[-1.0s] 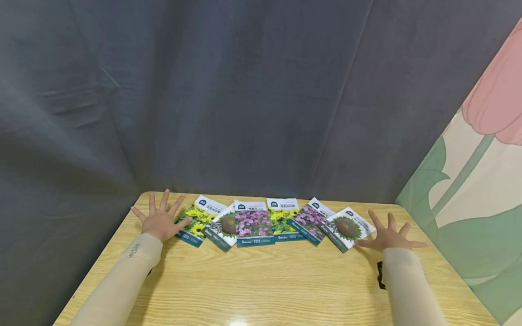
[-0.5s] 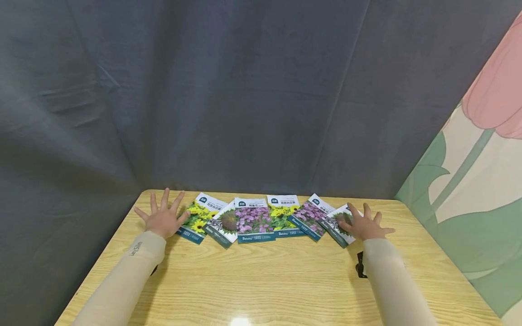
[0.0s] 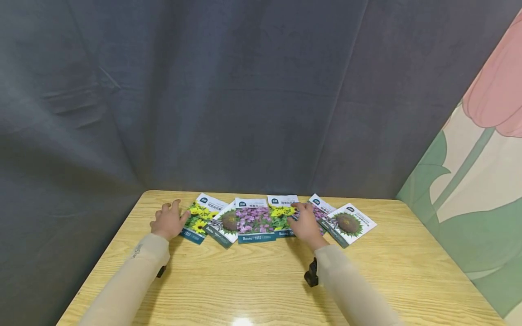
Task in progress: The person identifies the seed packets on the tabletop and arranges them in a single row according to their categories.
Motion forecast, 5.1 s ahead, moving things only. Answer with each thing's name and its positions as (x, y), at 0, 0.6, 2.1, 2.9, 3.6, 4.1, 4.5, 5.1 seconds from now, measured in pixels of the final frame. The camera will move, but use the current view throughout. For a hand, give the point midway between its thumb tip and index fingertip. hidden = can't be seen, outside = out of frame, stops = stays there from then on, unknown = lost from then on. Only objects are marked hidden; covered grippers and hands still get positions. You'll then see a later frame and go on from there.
yellow flower seed packet: (201, 217) (201, 217) (192, 219) (189, 224) (190, 246) (186, 262) (182, 273) (176, 283)
left hand: (190, 206) (188, 213) (177, 219) (172, 224) (178, 238) (175, 242) (172, 250) (167, 260)
right hand: (296, 211) (236, 233) (213, 236) (213, 236) (216, 250) (213, 266) (210, 274) (205, 282)

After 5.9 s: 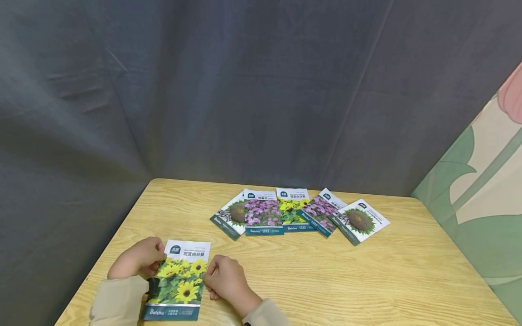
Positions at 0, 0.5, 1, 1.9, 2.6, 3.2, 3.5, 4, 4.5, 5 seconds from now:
left hand: (170, 256) (165, 257) (163, 257) (196, 229) (251, 225) (285, 222) (293, 225) (292, 223) (292, 224) (288, 220)
right hand: (212, 277) (207, 279) (207, 278) (240, 248) (293, 225) (309, 224) (309, 226) (307, 229) (307, 229) (307, 224)

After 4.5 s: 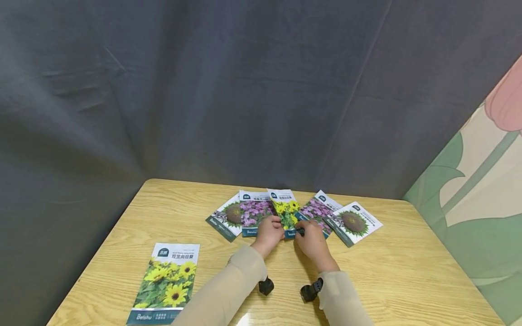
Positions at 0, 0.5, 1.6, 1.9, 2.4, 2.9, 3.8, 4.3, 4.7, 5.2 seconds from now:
yellow flower seed packet: (286, 213) (284, 208) (275, 226) (268, 236) (259, 253) (248, 271) (219, 276) (214, 281) stops
left hand: (288, 225) (283, 222) (263, 241) (254, 247) (242, 260) (236, 251) (211, 242) (204, 246) (202, 248) (201, 251)
right hand: (302, 230) (303, 225) (300, 221) (295, 223) (289, 223) (274, 233) (251, 251) (245, 258) stops

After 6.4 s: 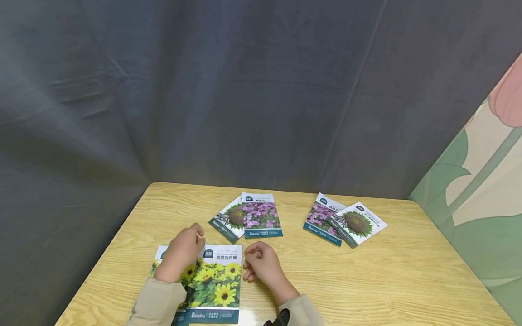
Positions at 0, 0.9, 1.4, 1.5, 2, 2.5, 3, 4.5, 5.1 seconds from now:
white sunflower-head seed packet: (233, 217) (233, 217) (232, 218) (232, 218) (231, 214) (228, 211) (228, 210) (258, 254) (261, 265)
left hand: (209, 238) (218, 216) (219, 213) (219, 212) (219, 212) (218, 209) (218, 208) (243, 254) (247, 268)
right hand: (251, 254) (248, 235) (247, 231) (247, 231) (249, 230) (249, 230) (249, 229) (287, 225) (288, 234)

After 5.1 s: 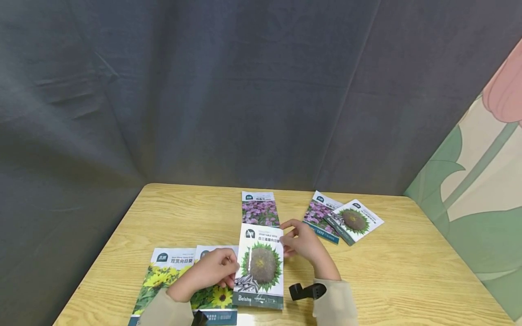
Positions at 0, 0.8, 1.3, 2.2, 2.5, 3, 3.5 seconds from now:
white sunflower-head seed packet: (259, 265) (259, 280) stops
left hand: (245, 269) (244, 277) (245, 281) (244, 283) (244, 283) (251, 274) (272, 255)
right hand: (286, 233) (284, 244) (282, 246) (281, 249) (281, 247) (281, 245) (298, 233)

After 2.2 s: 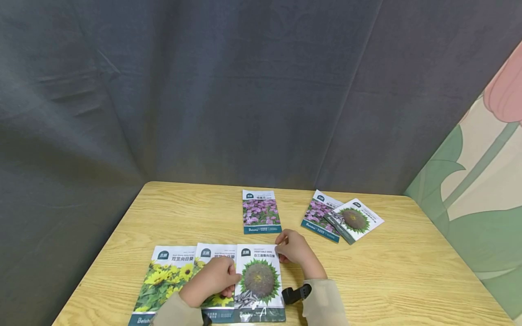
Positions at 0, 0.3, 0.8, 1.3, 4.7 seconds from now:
white sunflower-head seed packet: (354, 220) (354, 220) (354, 220) (354, 220) (346, 237)
left hand: (244, 282) (244, 281) (252, 272) (273, 254) (341, 243)
right hand: (282, 247) (281, 246) (282, 244) (298, 231) (365, 224)

